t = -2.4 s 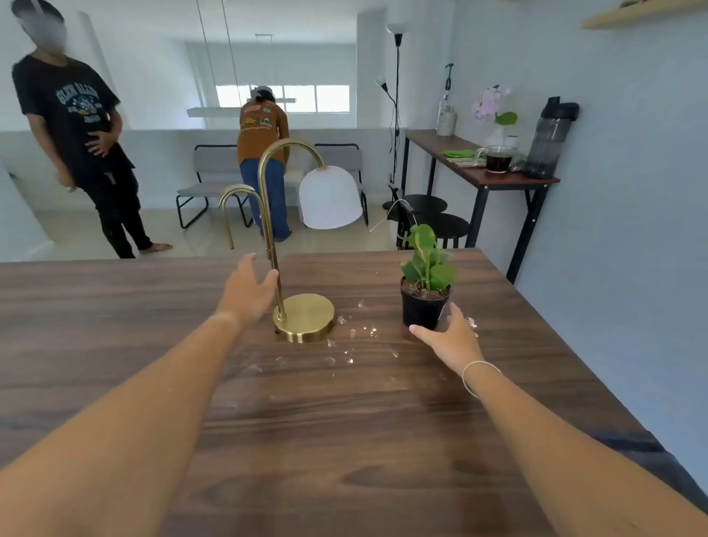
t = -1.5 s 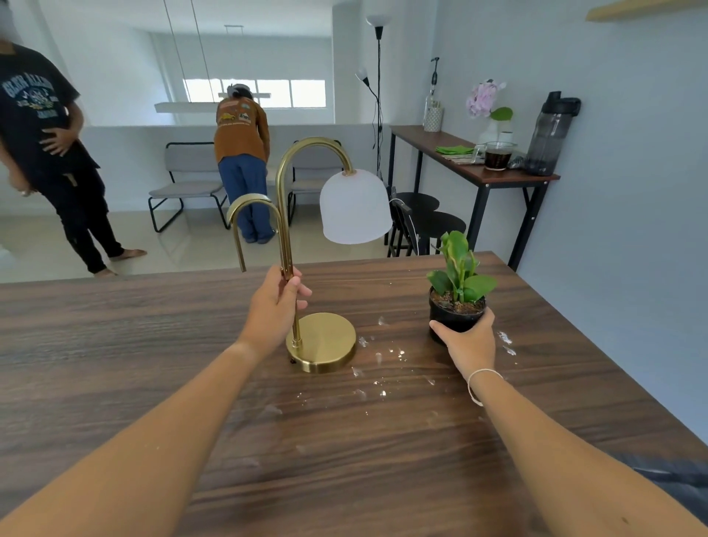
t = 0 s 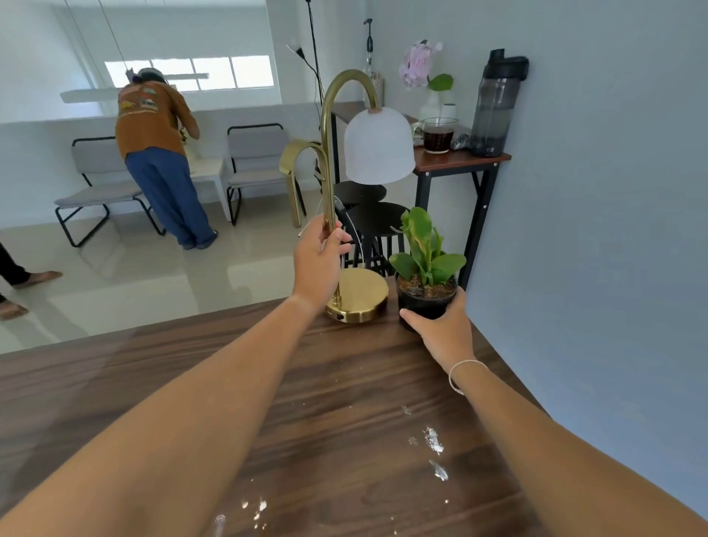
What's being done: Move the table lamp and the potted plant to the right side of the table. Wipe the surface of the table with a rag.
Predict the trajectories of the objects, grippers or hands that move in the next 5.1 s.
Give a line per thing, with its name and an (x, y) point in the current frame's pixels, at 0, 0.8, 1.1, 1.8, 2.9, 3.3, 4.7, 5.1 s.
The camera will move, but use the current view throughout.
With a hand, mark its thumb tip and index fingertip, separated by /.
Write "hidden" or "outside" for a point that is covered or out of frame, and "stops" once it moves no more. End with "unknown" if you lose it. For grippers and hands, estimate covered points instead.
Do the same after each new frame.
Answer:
brass table lamp with white shade: (330, 205) (333, 225) stops
dark gray folded rag: outside outside outside outside (311, 475) (280, 370) (239, 473) (375, 425)
left hand: (336, 228)/(346, 226) (324, 319)/(315, 292) (336, 453)/(344, 407) outside (132, 445)/(138, 401) (131, 444)/(136, 399) (74, 481)/(85, 436) outside
right hand: (401, 310)/(440, 282) (437, 355)/(481, 319) (505, 477)/(537, 421) outside outside/(222, 481) (220, 394)/(219, 359) outside/(140, 499) (252, 516)/(287, 453)

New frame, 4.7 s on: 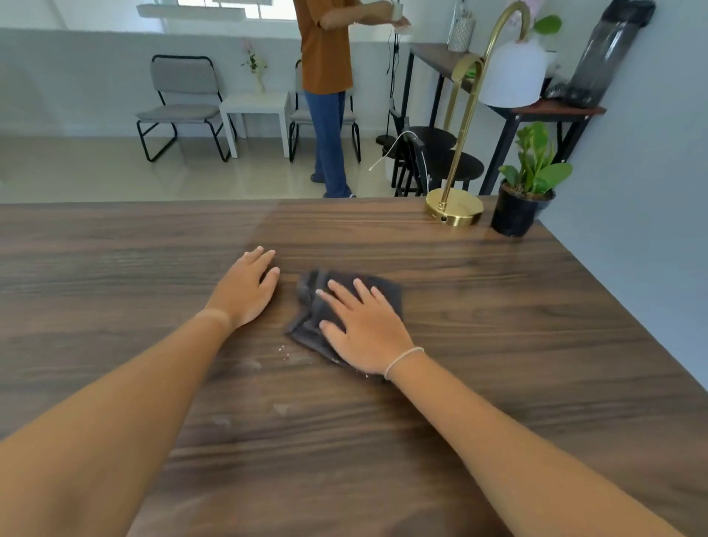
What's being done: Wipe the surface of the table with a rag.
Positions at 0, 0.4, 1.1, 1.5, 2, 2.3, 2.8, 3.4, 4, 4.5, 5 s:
dark gray folded rag: (345, 318) (439, 315) (216, 371) (358, 276) (318, 227) (240, 244) (167, 351) outside outside (233, 498) (624, 491)
left hand: (275, 270)/(272, 251) (188, 305)/(191, 276) (134, 325)/(143, 296) (140, 289)/(150, 269) (166, 245)/(175, 226) (160, 240)/(164, 224) (80, 313)/(91, 288) (56, 412)/(70, 363) (31, 512)/(49, 440) (51, 489)/(75, 421) (221, 395)/(234, 345)
right hand: (324, 320)/(321, 286) (399, 304)/(415, 282) (157, 393)/(169, 344) (323, 266)/(333, 245) (289, 219)/(290, 203) (212, 239)/(210, 221) (117, 365)/(111, 329) outside outside (158, 530)/(187, 453) (579, 461)/(600, 428)

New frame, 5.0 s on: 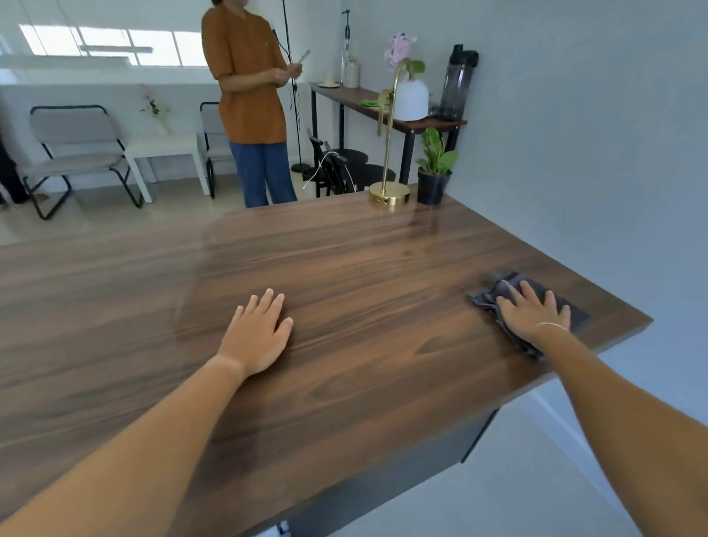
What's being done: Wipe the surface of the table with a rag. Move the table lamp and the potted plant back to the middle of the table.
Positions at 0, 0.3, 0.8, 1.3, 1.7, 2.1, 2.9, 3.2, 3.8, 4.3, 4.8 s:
dark gray folded rag: (527, 313) (384, 317) (396, 242) (388, 242) (274, 256) (259, 225) (263, 327) (284, 356) (295, 370) stops
left hand: (288, 317)/(282, 291) (317, 273)/(307, 254) (321, 257)/(310, 240) (232, 252)/(226, 240) (207, 245)/(204, 231) (201, 244)/(197, 230) (176, 322)/(163, 309) (197, 343)/(185, 323) (287, 263)/(277, 242) (390, 190)/(375, 178) (397, 172)/(381, 165)
right hand: (501, 297)/(507, 284) (373, 310)/(358, 289) (381, 230)/(379, 221) (371, 231)/(364, 218) (256, 247)/(241, 235) (234, 214)/(235, 206) (248, 330)/(228, 311) (271, 367)/(250, 342) (418, 242)/(409, 228) (452, 187)/(455, 176) (429, 189)/(447, 171)

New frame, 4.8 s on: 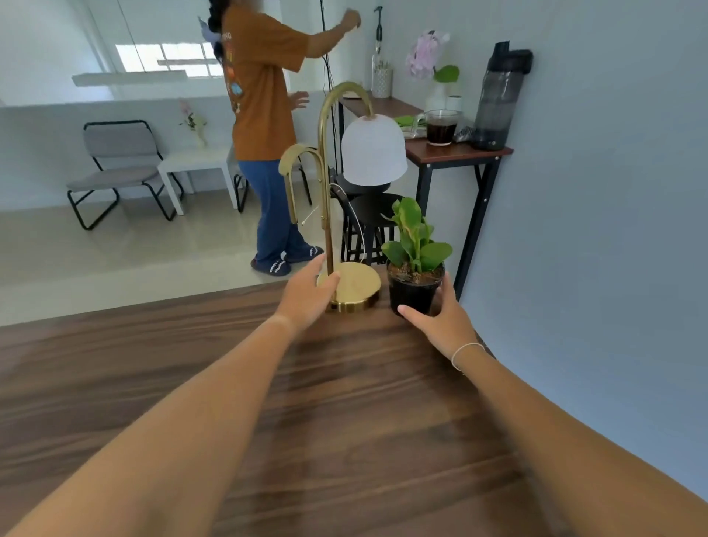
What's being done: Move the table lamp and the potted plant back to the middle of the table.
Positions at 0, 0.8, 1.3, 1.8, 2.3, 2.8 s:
brass table lamp with white shade: (326, 205) (253, 225) (83, 307) (84, 321) stops
small green plant in black pot: (415, 265) (373, 274) (288, 342) (286, 349) stops
left hand: (340, 272)/(325, 252) (266, 267)/(273, 263) (133, 353)/(134, 353) (122, 402)/(110, 367) outside outside
right hand: (397, 304)/(439, 265) (353, 312)/(391, 276) (273, 395)/(313, 332) (272, 411)/(315, 341) outside/(321, 451) outside

